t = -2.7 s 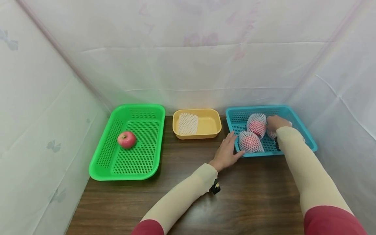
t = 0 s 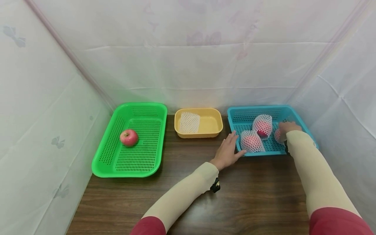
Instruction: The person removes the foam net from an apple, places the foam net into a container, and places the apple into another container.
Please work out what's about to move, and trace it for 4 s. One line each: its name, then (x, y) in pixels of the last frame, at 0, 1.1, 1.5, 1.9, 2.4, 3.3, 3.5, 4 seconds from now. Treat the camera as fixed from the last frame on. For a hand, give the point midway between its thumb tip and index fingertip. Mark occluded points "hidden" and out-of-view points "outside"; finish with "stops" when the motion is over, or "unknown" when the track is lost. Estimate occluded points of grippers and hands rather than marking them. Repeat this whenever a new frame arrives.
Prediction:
red-yellow apple: (280, 134) (281, 131) (281, 127) (281, 124) (281, 121) (272, 116) (267, 115) (259, 116)
white foam net: (280, 135) (280, 131) (280, 127) (280, 124) (280, 121) (270, 116) (266, 115) (258, 116)
right hand: (277, 134) (278, 132) (278, 126) (277, 124) (278, 121) (268, 117) (264, 117) (255, 118)

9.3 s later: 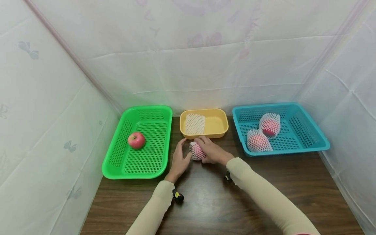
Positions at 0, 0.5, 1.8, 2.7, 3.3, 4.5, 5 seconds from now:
white foam net: (197, 151) (197, 150) (196, 147) (197, 146) (198, 146) (204, 146) (205, 146)
right hand: (193, 150) (193, 150) (193, 147) (197, 146) (201, 147) (208, 148) (209, 148)

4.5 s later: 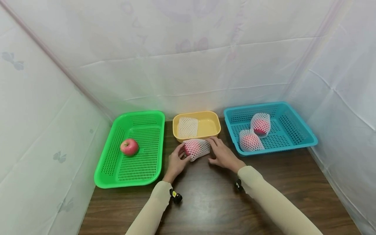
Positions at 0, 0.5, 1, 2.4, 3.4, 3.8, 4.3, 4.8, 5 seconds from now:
red-yellow apple: (192, 149) (192, 149) (192, 149) (189, 152) (184, 156) (181, 157) stops
white foam net: (197, 148) (199, 148) (198, 149) (193, 151) (193, 151) (193, 151) (192, 145) (194, 139) (193, 133)
left hand: (184, 150) (187, 149) (186, 151) (183, 155) (180, 155) (177, 157) stops
right hand: (202, 150) (203, 150) (201, 149) (196, 147) (197, 147) (197, 147) (196, 140) (197, 132) (197, 131)

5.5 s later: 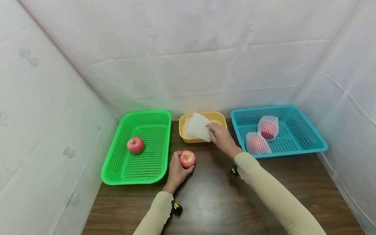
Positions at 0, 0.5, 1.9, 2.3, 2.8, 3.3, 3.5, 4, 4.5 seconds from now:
white foam net: (200, 127) (207, 121) (210, 123) (212, 123) stops
right hand: (203, 128) (208, 123) (208, 127) (211, 132) (206, 126) (204, 129) stops

